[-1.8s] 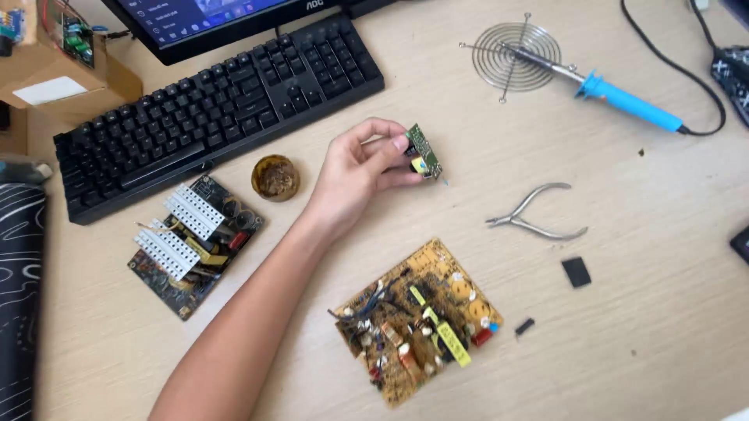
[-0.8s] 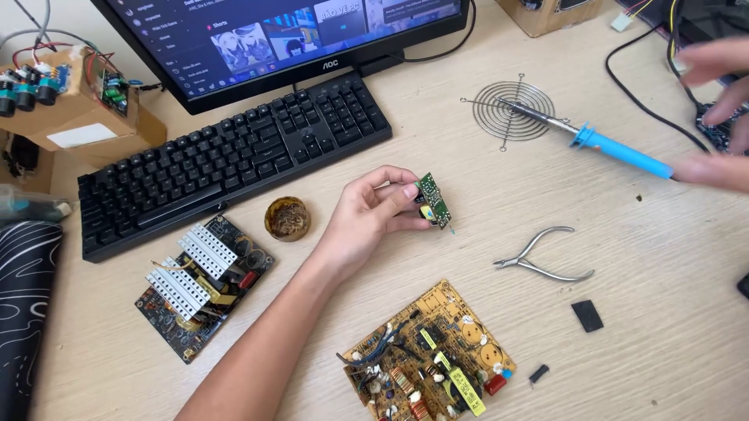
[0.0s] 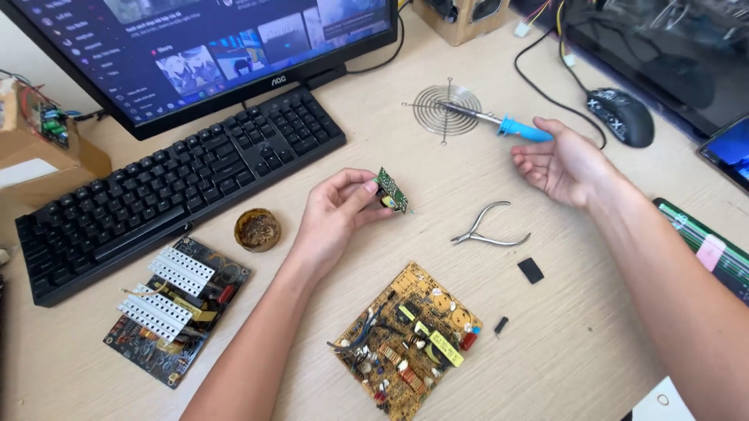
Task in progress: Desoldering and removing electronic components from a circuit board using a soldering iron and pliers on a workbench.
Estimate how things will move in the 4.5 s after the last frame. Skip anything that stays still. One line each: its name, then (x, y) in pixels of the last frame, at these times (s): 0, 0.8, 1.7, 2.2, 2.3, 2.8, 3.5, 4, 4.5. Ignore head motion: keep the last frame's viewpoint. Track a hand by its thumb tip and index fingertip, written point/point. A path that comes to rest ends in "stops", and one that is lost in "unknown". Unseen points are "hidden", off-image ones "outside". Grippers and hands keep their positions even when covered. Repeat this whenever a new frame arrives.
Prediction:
small green circuit board: (390, 191) (394, 192) (392, 201) (388, 214) (391, 208) (400, 200) (380, 188) (374, 198) (367, 197)
blue soldering iron: (514, 127) (521, 115) (531, 102) (537, 107) (532, 113) (505, 134) (520, 112) (450, 158) (449, 152)
round wire fan guard: (447, 110) (447, 110) (447, 110) (447, 110) (447, 110) (447, 110) (432, 134) (401, 213) (402, 206)
left hand: (375, 185)/(377, 180) (377, 184)/(382, 179) (375, 190)/(382, 188) (378, 195)/(387, 191) (379, 197)/(386, 189) (396, 204)/(394, 192) (380, 187)/(379, 177) (362, 181)/(368, 175) (353, 179)/(360, 173)
right hand: (533, 120)/(513, 152) (549, 103)/(545, 120) (545, 98)/(543, 103) (556, 97)/(540, 101) (550, 99)/(535, 110) (518, 114)/(499, 130) (532, 100)/(527, 118) (445, 140)/(452, 166) (448, 137)/(461, 165)

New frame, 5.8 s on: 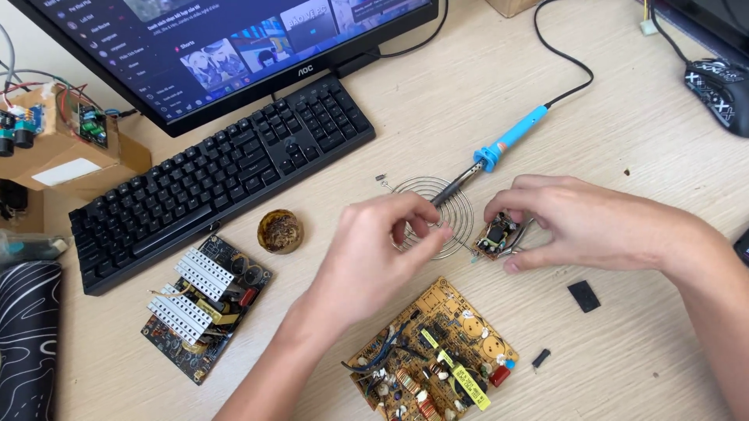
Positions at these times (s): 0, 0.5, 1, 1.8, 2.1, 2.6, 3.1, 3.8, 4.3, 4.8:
small green circuit board: (497, 235) (461, 230) (451, 225) (438, 209) (435, 206) (429, 207) (428, 205) (429, 203) (430, 200) (405, 201)
black patterned computer mouse: (720, 95) (720, 95) (708, 100) (667, 120) (667, 118) (674, 118) (665, 111) (666, 120) (673, 114) (691, 128)
small black transformer core piece: (496, 232) (460, 223) (456, 222) (428, 195) (426, 195) (421, 197) (424, 197) (425, 194) (420, 188) (405, 201)
left hand: (449, 233)/(440, 230) (466, 247)/(455, 212) (459, 240)/(457, 209) (442, 222)/(435, 197) (439, 222)/(432, 198) (433, 217)/(426, 198) (435, 219)/(430, 195) (435, 216)/(425, 193) (432, 210)/(423, 189) (413, 210)/(409, 191)
right hand: (499, 267)/(494, 230) (517, 214)/(507, 187) (687, 137)/(723, 69) (654, 133)/(664, 89) (655, 134)/(669, 81) (659, 133)/(682, 74) (636, 120)/(654, 67) (659, 124)/(652, 96) (668, 123)/(670, 81) (527, 119)/(538, 161)

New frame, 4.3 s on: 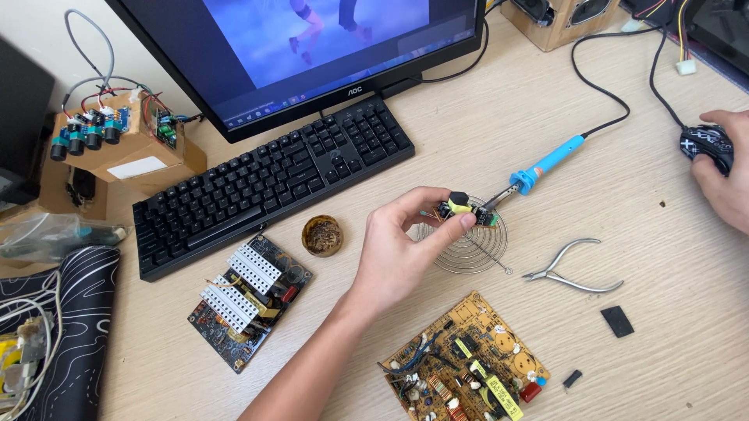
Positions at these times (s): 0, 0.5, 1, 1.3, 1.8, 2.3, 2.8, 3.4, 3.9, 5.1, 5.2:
small green circuit board: (468, 210) (445, 210) (469, 207) (483, 205) (488, 210) (483, 220) (489, 221) (560, 164) (546, 187) (499, 217) (493, 223)
black patterned computer mouse: (708, 147) (733, 161) stops
small black transformer core piece: (459, 199) (445, 210) (456, 205) (471, 204) (473, 209) (463, 216) (446, 205) hidden hidden hidden (407, 203)
left hand: (470, 220)/(461, 200) (452, 219)/(449, 201) (467, 222)/(462, 195) (464, 216)/(459, 192) (472, 226)/(469, 203) (463, 222)/(465, 201) (440, 207)/(453, 197) (491, 259)/(488, 253) (556, 336)/(548, 330) (408, 213)/(391, 186) (414, 217)/(396, 189)
right hand: (702, 156)/(706, 115) (561, 143)/(569, 184) (485, 230)/(475, 187) (499, 225)/(489, 184) (504, 227)/(495, 191) (492, 243)/(481, 203) (503, 241)/(491, 201) (566, 191)/(564, 148) (554, 211)/(545, 175) (511, 237)/(497, 204) (506, 240)/(491, 208)

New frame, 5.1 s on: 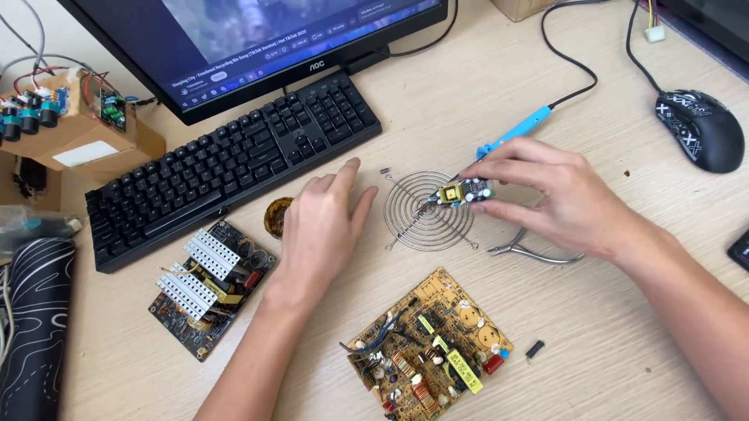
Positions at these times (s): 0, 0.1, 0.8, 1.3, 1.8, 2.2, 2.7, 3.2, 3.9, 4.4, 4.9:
small green circuit board: (462, 192) (457, 198) (449, 208) (450, 216) (439, 212) (444, 208) (431, 198) (442, 199) (435, 198) stops
left hand: (373, 192)/(355, 165) (379, 196)/(360, 168) (422, 214)/(405, 187) (459, 235)/(449, 224) (446, 233)/(439, 188) (437, 221)/(435, 192) (427, 209)/(423, 179) (431, 211)/(431, 181) (429, 208)/(427, 176) stops
right hand: (474, 212)/(460, 178) (470, 216)/(454, 182) (462, 228)/(444, 192) (455, 236)/(441, 200) (453, 231)/(440, 188) (455, 225)/(440, 182) (474, 217)/(458, 171) outside outside outside outside

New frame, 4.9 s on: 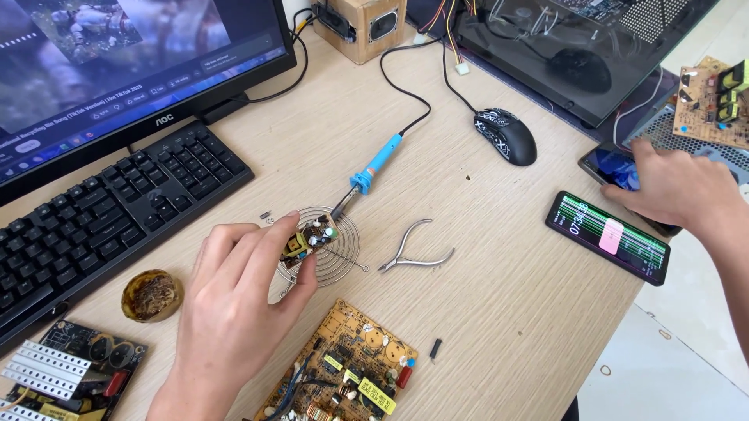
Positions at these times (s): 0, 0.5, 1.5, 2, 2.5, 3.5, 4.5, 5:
small green circuit board: (308, 239) (309, 240) (304, 230) (302, 227) (304, 231) (330, 234) (307, 245) (310, 244)
smartphone with blue screen: (626, 181) (621, 176) (607, 160) hidden hidden (553, 154) hidden hidden
silver pliers: (411, 251) (411, 251) (411, 251) (411, 251) (411, 251) (411, 251) (414, 248) (375, 221)
left hand: (309, 248)/(294, 216) (310, 249)/(295, 216) (303, 241)/(289, 208) (303, 239)/(287, 204) (302, 244)/(291, 209) (325, 245)/(313, 221) (301, 254)/(298, 223) (302, 248)/(302, 224)
right hand: (602, 186)/(641, 153) (593, 184)/(633, 145) (591, 175)/(612, 128) unknown

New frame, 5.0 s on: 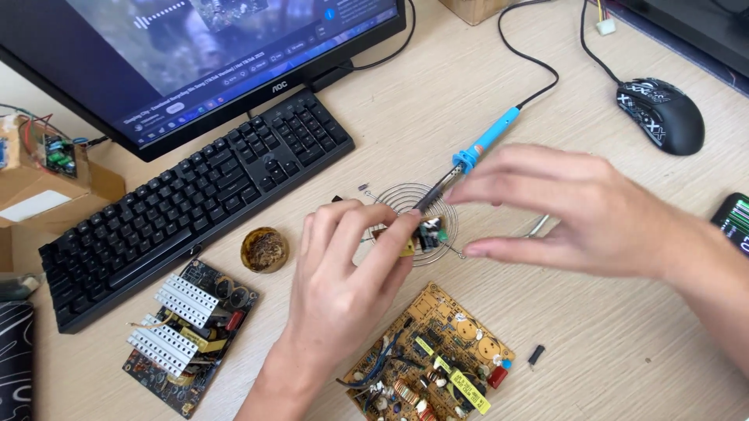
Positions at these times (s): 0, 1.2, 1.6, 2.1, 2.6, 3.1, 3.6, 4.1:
small green circuit board: (418, 236) (449, 240) (435, 226) (435, 229) (434, 226) (438, 228) (429, 210) (431, 211)
left hand: (408, 238)/(413, 214) (441, 244)/(425, 222) (430, 235)/(416, 213) (430, 234)/(414, 219) (437, 241)/(415, 210) (435, 242)/(429, 219) (412, 226)/(413, 212) (407, 225)/(413, 200)
right hand: (469, 258)/(448, 204) (461, 255)/(468, 226) (446, 242)/(450, 215) (449, 243)/(450, 218) (447, 240)/(448, 213) (441, 215)/(444, 219) (438, 252)/(422, 182) (429, 246)/(426, 196)

